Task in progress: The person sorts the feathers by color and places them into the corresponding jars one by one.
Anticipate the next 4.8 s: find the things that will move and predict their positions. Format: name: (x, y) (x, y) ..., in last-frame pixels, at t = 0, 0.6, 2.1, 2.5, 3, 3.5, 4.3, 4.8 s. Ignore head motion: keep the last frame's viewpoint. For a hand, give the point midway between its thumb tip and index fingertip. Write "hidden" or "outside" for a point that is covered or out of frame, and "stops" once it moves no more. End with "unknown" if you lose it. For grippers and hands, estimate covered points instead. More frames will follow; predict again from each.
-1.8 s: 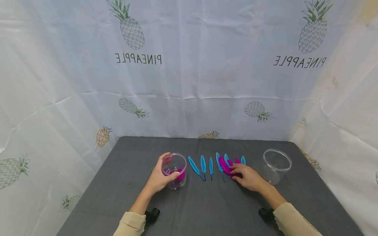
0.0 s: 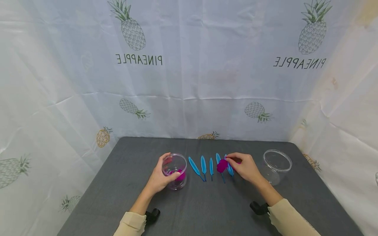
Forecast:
wide magenta feather bunch: (222, 166) (215, 161) (194, 148) (186, 151) (180, 157) (178, 162) (176, 172) (178, 175)
right hand: (227, 161) (220, 153) (196, 143) (187, 146) (179, 152) (175, 157) (171, 164) (174, 162)

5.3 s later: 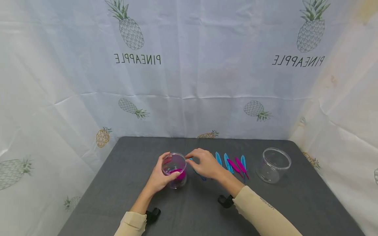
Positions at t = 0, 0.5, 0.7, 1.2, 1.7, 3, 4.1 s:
right hand: (186, 162) (201, 163) (208, 163) (224, 164) (233, 166) (234, 171) (231, 174)

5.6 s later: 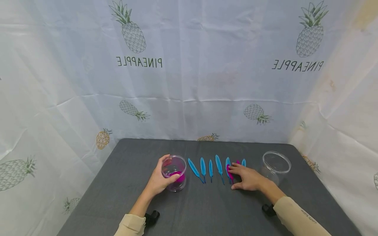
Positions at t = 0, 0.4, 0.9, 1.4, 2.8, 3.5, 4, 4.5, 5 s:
small magenta feather: (230, 172) (228, 171) (228, 170) (228, 166) (203, 158) (189, 155) (182, 161) (181, 169) (179, 176)
right hand: (230, 181) (229, 182) (228, 176) (229, 164) (203, 151) (189, 149) (181, 156) (177, 163) (176, 164)

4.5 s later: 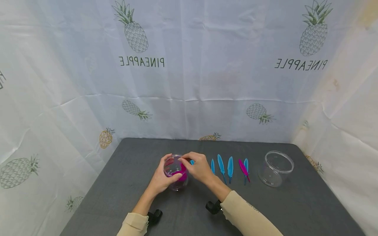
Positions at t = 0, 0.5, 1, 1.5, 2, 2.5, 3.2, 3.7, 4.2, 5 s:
right hand: (179, 162) (178, 164) (186, 167) (203, 168) (219, 167) (231, 166) (238, 167) (237, 168) (234, 168) (240, 170)

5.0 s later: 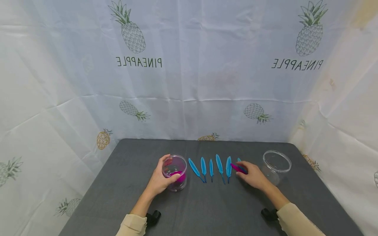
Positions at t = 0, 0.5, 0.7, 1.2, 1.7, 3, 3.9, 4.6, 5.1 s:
long magenta feather: (238, 168) (239, 169) (238, 169) (233, 169) (231, 168) (230, 174) stops
blue feather: (240, 161) (241, 162) (245, 163) (242, 173) stops
right hand: (238, 170) (240, 172) (238, 173) (235, 173) (231, 170) (229, 168) (224, 175) stops

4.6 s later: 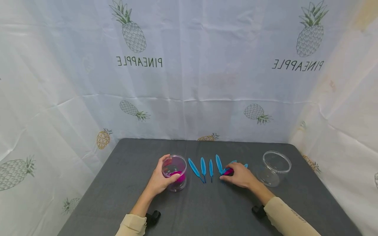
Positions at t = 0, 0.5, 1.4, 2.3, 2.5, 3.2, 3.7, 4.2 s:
long magenta feather: (229, 172) (229, 172) hidden (223, 161) (220, 159) (206, 151) (192, 148) (182, 154)
right hand: (224, 175) (224, 174) (231, 162) (225, 152) (221, 150) (208, 141) (194, 139) (181, 145)

